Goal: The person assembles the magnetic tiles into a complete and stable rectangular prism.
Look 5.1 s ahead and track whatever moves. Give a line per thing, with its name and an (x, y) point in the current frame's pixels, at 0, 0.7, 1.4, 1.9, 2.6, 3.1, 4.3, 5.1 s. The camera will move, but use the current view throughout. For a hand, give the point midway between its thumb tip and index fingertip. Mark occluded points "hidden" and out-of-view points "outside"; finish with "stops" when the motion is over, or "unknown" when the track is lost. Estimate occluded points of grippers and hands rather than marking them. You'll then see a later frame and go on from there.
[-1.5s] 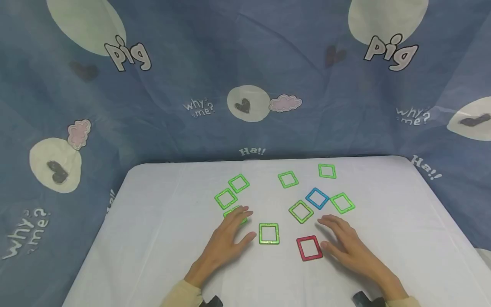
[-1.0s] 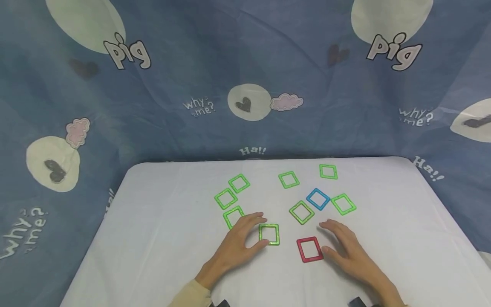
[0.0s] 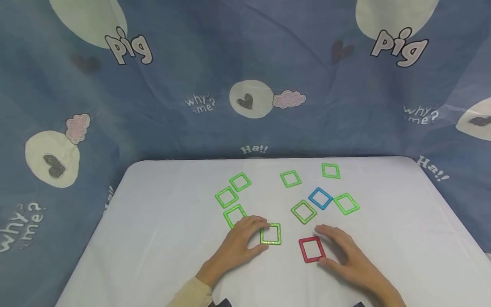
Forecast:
red square magnetic tile: (312, 249) (313, 246) (315, 239) (313, 238) (308, 237) (305, 236) (293, 238) (293, 238)
right hand: (311, 244) (309, 244) (310, 241) (309, 240) (304, 240) (299, 239) (287, 238) (286, 237)

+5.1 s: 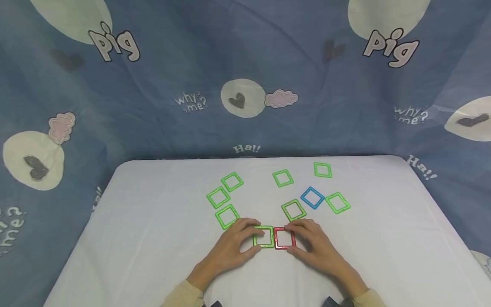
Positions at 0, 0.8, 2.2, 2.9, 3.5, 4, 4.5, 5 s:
green square magnetic tile: (227, 217) (227, 217) (227, 217) (229, 215) (231, 210) (235, 211) (242, 217) (248, 222)
left hand: (255, 240) (256, 238) (233, 212) (226, 210) (232, 207) (237, 212) (240, 214) (245, 220)

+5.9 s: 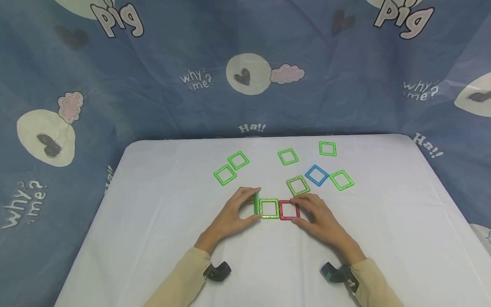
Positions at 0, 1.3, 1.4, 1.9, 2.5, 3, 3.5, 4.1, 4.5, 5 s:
green square magnetic tile: (269, 209) (265, 194) stops
red square magnetic tile: (289, 210) (284, 195) stops
green square magnetic tile: (256, 203) (256, 189) stops
darker green square magnetic tile: (298, 186) (295, 176) stops
left hand: (253, 203) (253, 188) (252, 188) (250, 186) (251, 188) (251, 190) (251, 190) (249, 184) stops
right hand: (283, 211) (279, 196) (278, 195) (276, 193) (276, 193) (265, 197) (263, 198) (264, 197) (264, 197) (267, 193)

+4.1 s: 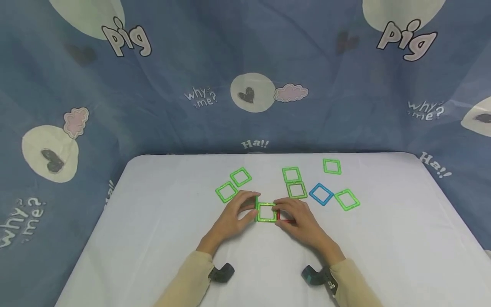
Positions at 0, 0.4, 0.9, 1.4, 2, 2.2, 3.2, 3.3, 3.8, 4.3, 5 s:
green square magnetic tile: (347, 200) (347, 200) (347, 200) (347, 200) (347, 200) (347, 200) (347, 200) (347, 200) (346, 199) (346, 198) (353, 190)
right hand: (267, 214) (267, 215) (270, 210) (283, 203) (312, 191) (315, 190) (340, 193) (338, 192) (332, 195) (332, 195) (343, 187)

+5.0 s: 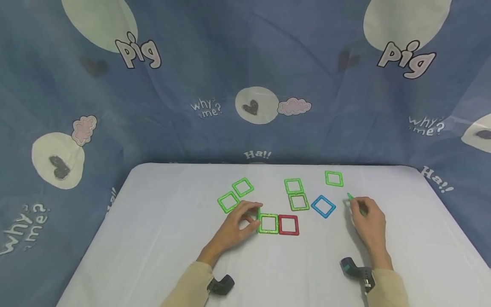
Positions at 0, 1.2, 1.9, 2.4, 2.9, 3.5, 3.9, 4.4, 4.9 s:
green square magnetic tile: (355, 201) (335, 187) (311, 193) (307, 194) (299, 198) (295, 199) (290, 200) (287, 201) (282, 202)
right hand: (346, 199) (334, 185) (311, 189) (306, 190) (300, 192) (294, 194) (290, 196) (285, 198) (281, 199)

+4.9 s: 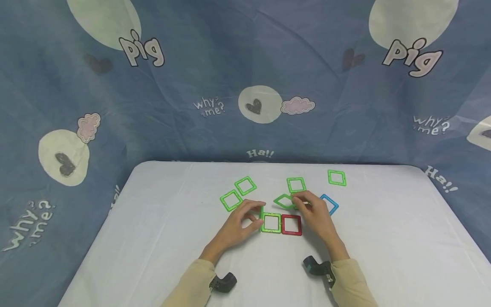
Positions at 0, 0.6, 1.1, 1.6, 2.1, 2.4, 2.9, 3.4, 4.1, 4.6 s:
green square magnetic tile: (285, 201) (282, 203) (279, 204) (278, 205) (276, 206) stops
right hand: (284, 198) (280, 200) (278, 201) (277, 202) (274, 202) (272, 204) stops

